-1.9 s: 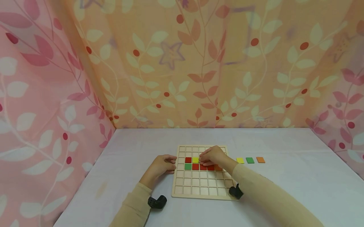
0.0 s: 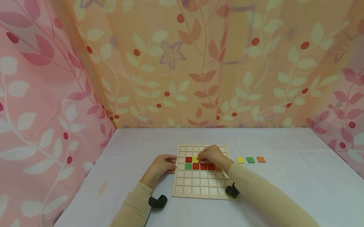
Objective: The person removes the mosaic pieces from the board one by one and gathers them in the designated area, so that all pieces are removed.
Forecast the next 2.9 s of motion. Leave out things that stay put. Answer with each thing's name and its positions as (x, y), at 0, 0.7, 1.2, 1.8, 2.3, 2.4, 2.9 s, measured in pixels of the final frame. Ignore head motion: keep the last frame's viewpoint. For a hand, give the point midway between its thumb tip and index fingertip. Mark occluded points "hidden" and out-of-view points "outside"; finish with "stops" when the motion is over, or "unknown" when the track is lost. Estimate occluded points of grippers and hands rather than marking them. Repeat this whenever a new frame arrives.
yellow square tile: (196, 160) (199, 156) (209, 154) (223, 154) (235, 153) (238, 153) (249, 153)
right hand: (197, 158) (201, 153) (211, 152) (225, 152) (237, 151) (240, 151) (252, 152)

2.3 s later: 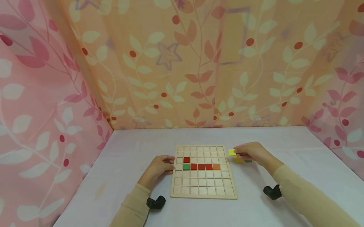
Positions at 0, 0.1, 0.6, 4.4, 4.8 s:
yellow square tile: (232, 152) (236, 152) (246, 152) (268, 158) (268, 158)
right hand: (234, 151) (237, 150) (249, 151) (269, 150) (249, 148)

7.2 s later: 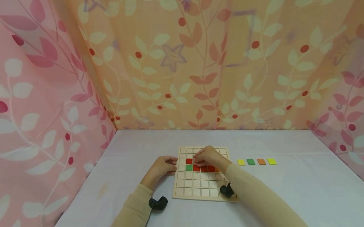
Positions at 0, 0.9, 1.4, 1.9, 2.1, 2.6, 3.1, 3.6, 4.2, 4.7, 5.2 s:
red square tile: (189, 161) (189, 161) (189, 161) (189, 161) (189, 161) (189, 161) (197, 158) (210, 157) (229, 155) (243, 154) (254, 152)
right hand: (192, 160) (190, 161) (190, 160) (190, 159) (189, 160) (190, 159) (198, 155) (210, 155) (230, 153) (244, 153) (256, 151)

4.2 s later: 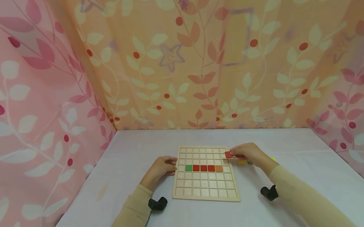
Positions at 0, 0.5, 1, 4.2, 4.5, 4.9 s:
red square tile: (229, 154) (242, 153) (254, 152) (281, 159) stops
right hand: (229, 153) (243, 152) (256, 150) (281, 150) (268, 149) (252, 153)

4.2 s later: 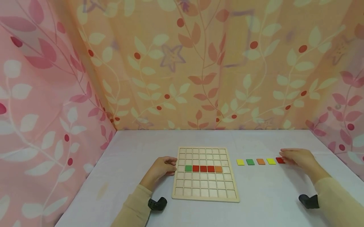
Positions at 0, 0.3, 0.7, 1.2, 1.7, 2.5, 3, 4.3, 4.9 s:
right hand: (281, 151) (267, 150) (251, 154) (239, 158) (230, 160) (222, 166) stops

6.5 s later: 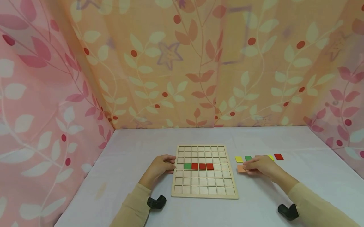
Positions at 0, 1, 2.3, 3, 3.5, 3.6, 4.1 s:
right hand: (244, 167) (244, 169) (234, 164) (216, 166) (213, 166) stops

